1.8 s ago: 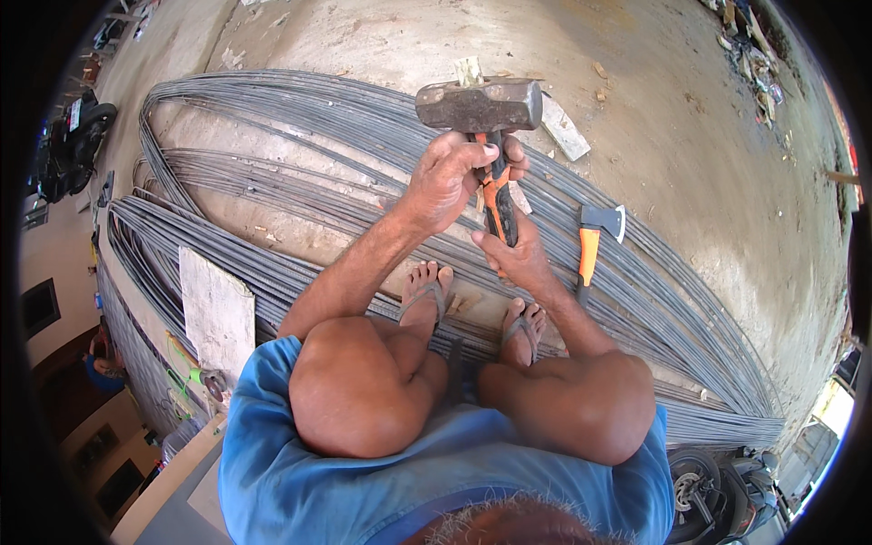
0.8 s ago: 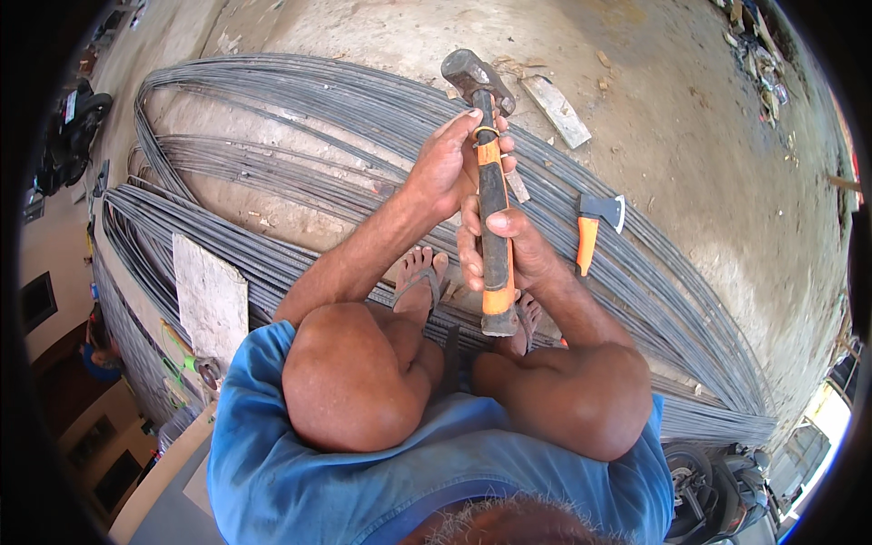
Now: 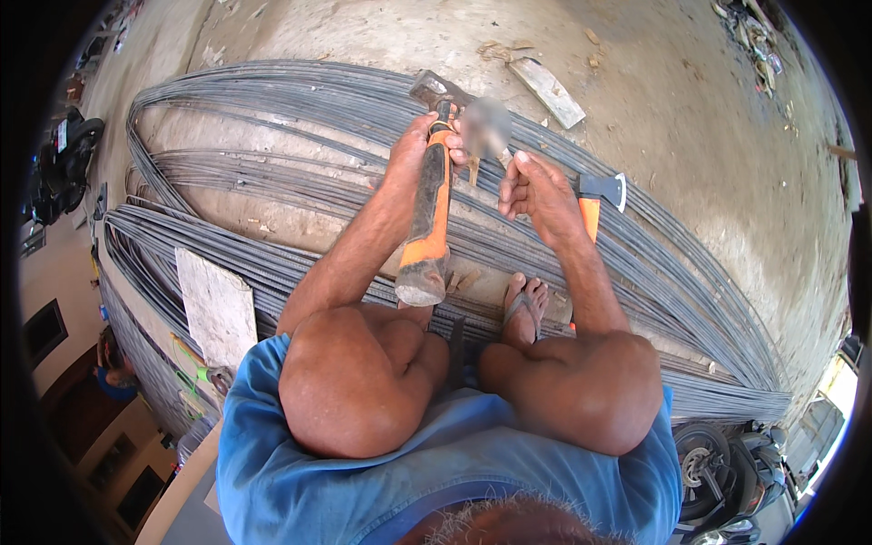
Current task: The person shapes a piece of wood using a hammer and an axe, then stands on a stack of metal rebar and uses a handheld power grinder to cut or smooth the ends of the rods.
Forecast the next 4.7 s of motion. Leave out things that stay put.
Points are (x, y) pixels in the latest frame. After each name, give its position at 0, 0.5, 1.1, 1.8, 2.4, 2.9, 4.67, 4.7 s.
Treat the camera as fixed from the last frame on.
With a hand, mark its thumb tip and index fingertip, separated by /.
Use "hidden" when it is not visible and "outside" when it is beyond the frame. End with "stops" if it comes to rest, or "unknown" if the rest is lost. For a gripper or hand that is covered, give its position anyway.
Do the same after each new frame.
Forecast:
steel sledgehammer head: (441, 93) (434, 81) (486, 141) (482, 165) (482, 178) (458, 172) (422, 203) (416, 206)
orange and black hammer handle: (432, 198) (427, 203) (449, 155) hidden hidden hidden (370, 273) (366, 277)
left hand: (436, 116)/(452, 117) (426, 110)/(447, 110) (489, 169)/(488, 137) (486, 194)/(491, 157) (484, 193)/(487, 159) (468, 191)/(473, 153) (416, 226)/(415, 234) (414, 227)/(413, 235)
right hand: (522, 153)/(512, 178) (505, 167)/(498, 188) (508, 173)/(502, 192) (503, 174)/(497, 191) (505, 172)/(503, 193) (503, 175)/(497, 190) (490, 209)/(497, 196) (494, 212)/(499, 200)

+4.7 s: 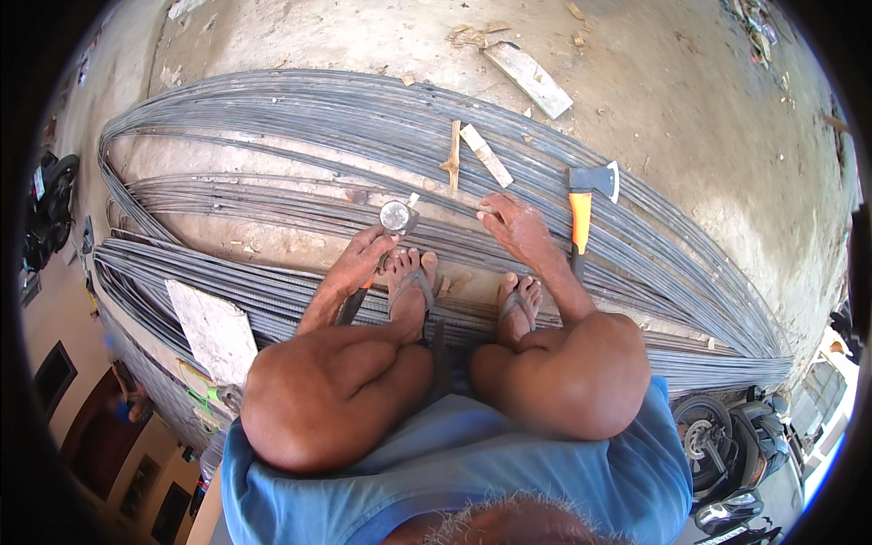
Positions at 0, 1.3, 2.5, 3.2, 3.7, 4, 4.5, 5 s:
steel sledgehammer head: (398, 217) (394, 145) (398, 153) (397, 162) (400, 156) (400, 171) (388, 177) (388, 177)
orange and black hammer handle: (356, 297) (327, 142) (330, 165) (297, 171) (326, 195) (336, 202) (286, 232) (306, 195)
axe with orange and black handle: (580, 213) (564, 198) (499, 146) (484, 171) (458, 155) (472, 152) (490, 132) (545, 218)
left hand: (397, 239)/(398, 246) (340, 124)/(332, 116) (342, 129)/(332, 142) (204, 176)/(254, 136) (280, 187)/(326, 177) (299, 197)/(336, 189) (166, 258)/(240, 220) (170, 219)/(191, 211)
right hand: (479, 219)/(485, 203) (547, 240)/(551, 229) (490, 196)/(498, 173) (495, 215)/(503, 203) (472, 200)/(486, 178) (482, 203)/(490, 184) (495, 183)/(507, 168) (533, 254)/(539, 256)

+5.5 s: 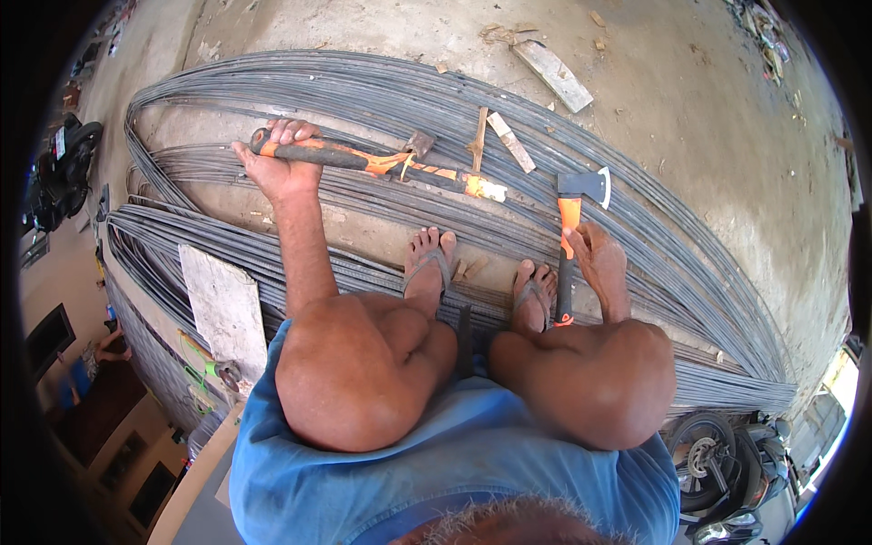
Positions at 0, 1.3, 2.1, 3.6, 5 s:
orange and black hammer handle: (371, 162) (358, 187) hidden hidden hidden
axe with orange and black handle: (570, 221) (550, 248) stops
left hand: (231, 149)/(266, 132) (447, 177)/(455, 174) unknown
right hand: (574, 233)/(585, 221) (442, 162)/(469, 162) unknown

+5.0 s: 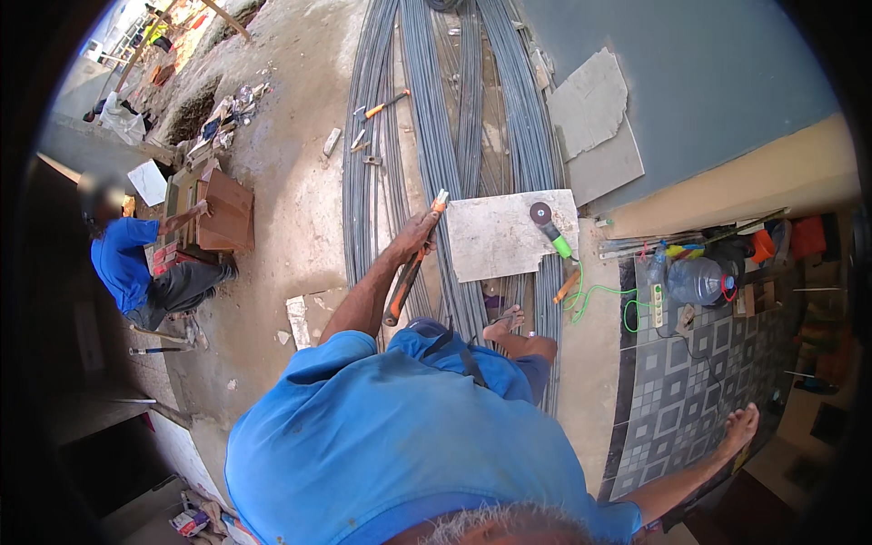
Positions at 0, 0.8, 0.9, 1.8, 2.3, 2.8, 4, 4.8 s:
orange and black hammer handle: (416, 259) (395, 323) (397, 323) (487, 262) (496, 250) (507, 245) (516, 237) (516, 237)
green and grey angle grinder: (552, 232) (552, 232) (552, 232) (552, 232) (552, 232) (545, 228) (583, 269) (578, 269)
left hand: (435, 213)/(436, 225) (409, 296)/(405, 300) (412, 297)/(409, 300) (497, 267)/(491, 259) (505, 256)/(502, 250) (514, 248)/(512, 243) (565, 294)/(563, 284) (558, 301)/(561, 296)
right hand: (753, 404)/(749, 402) (711, 380)/(713, 379) (694, 347)/(696, 345) (633, 303)/(636, 300) (567, 269)/(575, 259) (543, 239)/(552, 224) (580, 266)/(581, 268) (576, 270)/(576, 270)

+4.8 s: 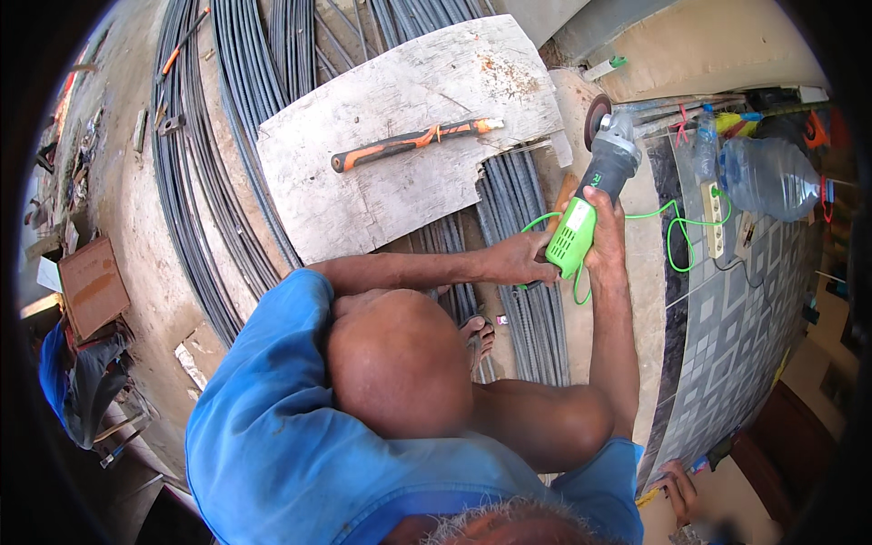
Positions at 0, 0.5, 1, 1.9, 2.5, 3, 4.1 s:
orange and black hammer handle: (413, 139) (420, 136) (453, 143) stops
green and grey angle grinder: (597, 188) (606, 200) (567, 183) (560, 172) stops
left hand: (556, 278)/(561, 258) (393, 161)/(382, 137) (441, 171)/(427, 150) stops
right hand: (590, 189)/(585, 186) (590, 216)/(602, 197) (555, 198)/(570, 176) (548, 187)/(564, 166) stops

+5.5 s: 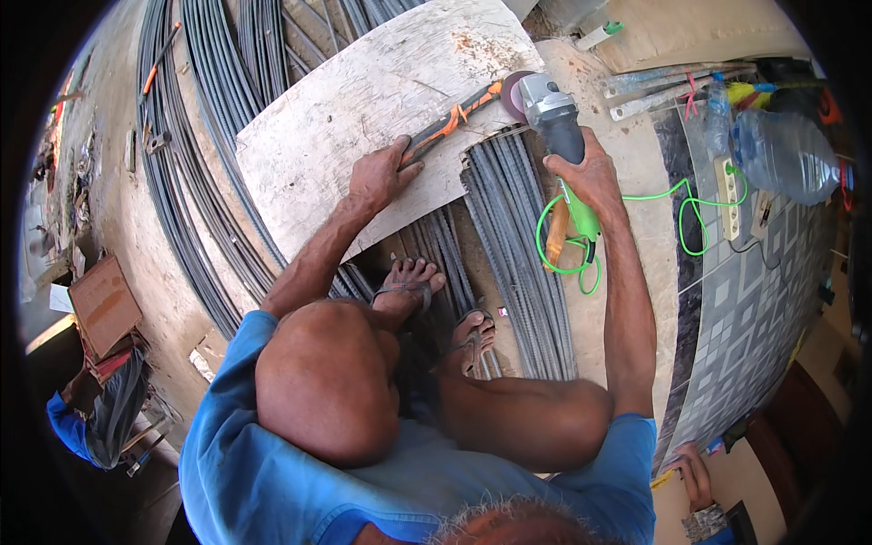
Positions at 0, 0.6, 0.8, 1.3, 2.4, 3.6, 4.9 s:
green and grey angle grinder: (561, 144) (546, 147) (541, 147) (538, 150) (567, 142) (544, 136) (560, 136)
right hand: (547, 161)/(565, 135) (540, 167)/(558, 141) (532, 169)/(551, 140) (532, 171)/(551, 141) (556, 157)/(577, 134) (536, 160)/(558, 129) (547, 155)/(571, 129)

